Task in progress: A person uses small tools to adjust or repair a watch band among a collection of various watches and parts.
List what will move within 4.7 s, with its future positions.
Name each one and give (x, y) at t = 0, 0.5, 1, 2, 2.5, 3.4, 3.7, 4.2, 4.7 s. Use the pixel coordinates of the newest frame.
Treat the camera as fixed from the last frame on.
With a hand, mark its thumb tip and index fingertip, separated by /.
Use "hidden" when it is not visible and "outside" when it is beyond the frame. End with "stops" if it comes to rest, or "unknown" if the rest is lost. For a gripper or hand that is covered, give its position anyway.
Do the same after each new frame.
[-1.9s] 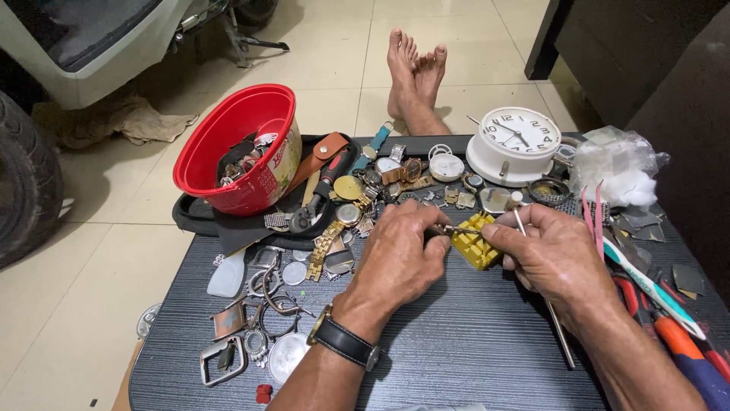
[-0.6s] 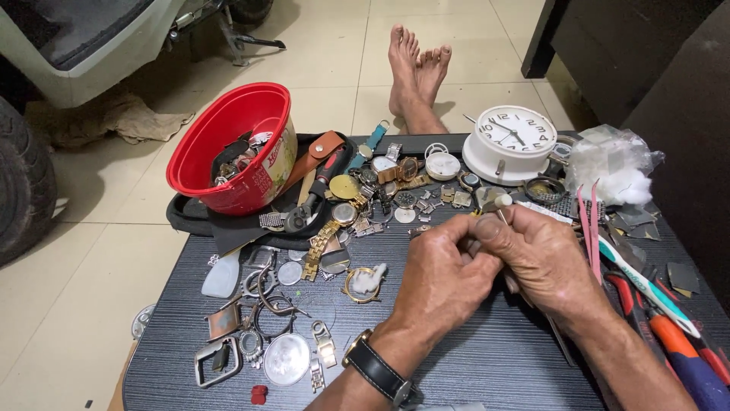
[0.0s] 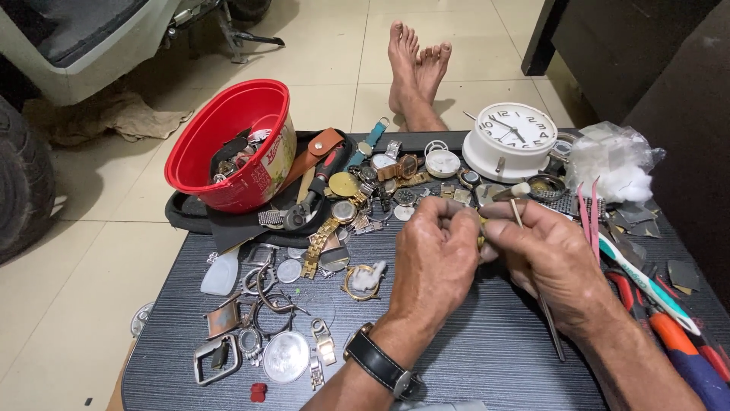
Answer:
small metal watchmaker's hammer: (520, 224) (532, 250) (531, 232) (516, 230) (516, 231) (517, 230) (515, 230) (522, 220) (517, 230)
dark metal watch band: (477, 228) (469, 228) (464, 229) (451, 229) (451, 229) (453, 228) (456, 226) (465, 228) (463, 229)
left hand: (470, 217)/(471, 219) (452, 200)/(447, 202) (437, 206)/(429, 200) (426, 215)/(423, 210) (424, 217)/(424, 210) (434, 217)/(429, 203) (439, 219)/(435, 208) (443, 220)/(442, 220) (444, 219)/(443, 213)
right hand: (497, 231)/(486, 213) (524, 211)/(495, 203) (502, 224)/(513, 206) (479, 232)/(495, 218) (480, 233)/(494, 219) (480, 233)/(496, 217) (484, 228)/(495, 219) (503, 224)/(498, 211) (486, 235)/(492, 215)

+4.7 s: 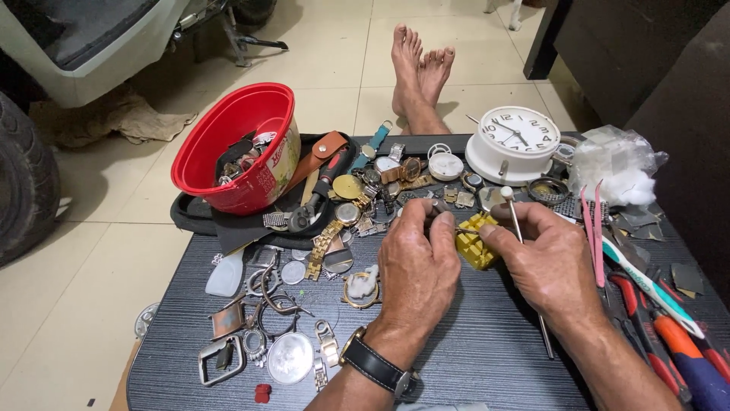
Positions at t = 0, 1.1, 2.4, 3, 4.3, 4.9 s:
small metal watchmaker's hammer: (519, 232) (522, 231) (522, 232) (520, 231) (499, 195) (504, 180)
yellow slotted band holder block: (477, 241) (480, 243) (482, 240) (482, 240) (492, 240) (492, 240)
dark metal watch band: (465, 231) (468, 236) (468, 235) (469, 235) (485, 234) (484, 233)
left hand: (446, 221)/(445, 215) (449, 225)/(451, 222) (452, 224)/(456, 222) (452, 221)/(456, 223) (467, 228)/(467, 224) (468, 229)/(466, 225)
right hand: (488, 237)/(494, 217) (491, 243)/(493, 213) (492, 238)/(499, 214) (492, 239)/(495, 215) (517, 211)/(512, 208) (523, 199)/(518, 183)

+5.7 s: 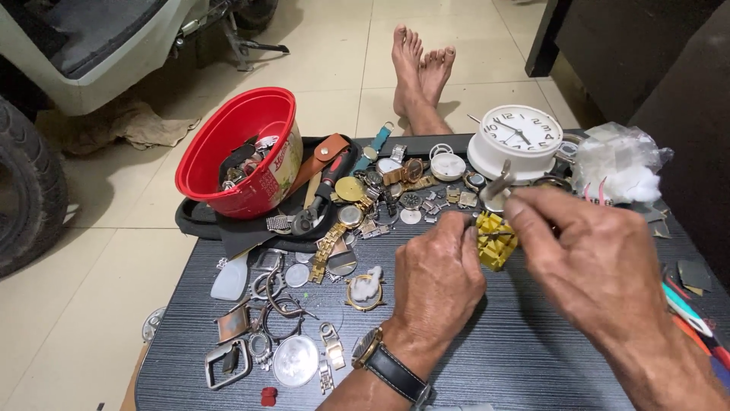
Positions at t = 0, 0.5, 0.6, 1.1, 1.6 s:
small metal watchmaker's hammer: (505, 190) (512, 198) (512, 218) (500, 220) (496, 219)
dark metal watch band: (488, 234) (487, 236) (481, 234) (482, 228) (468, 232)
left hand: (467, 230)/(470, 232) (466, 234)/(472, 236) (469, 236)/(473, 232) (471, 226)/(473, 223) (451, 219)/(448, 192)
right hand: (521, 210)/(515, 203) (510, 214)/(515, 211) (495, 225)/(512, 216) (485, 229)/(508, 217) (482, 228)/(505, 226)

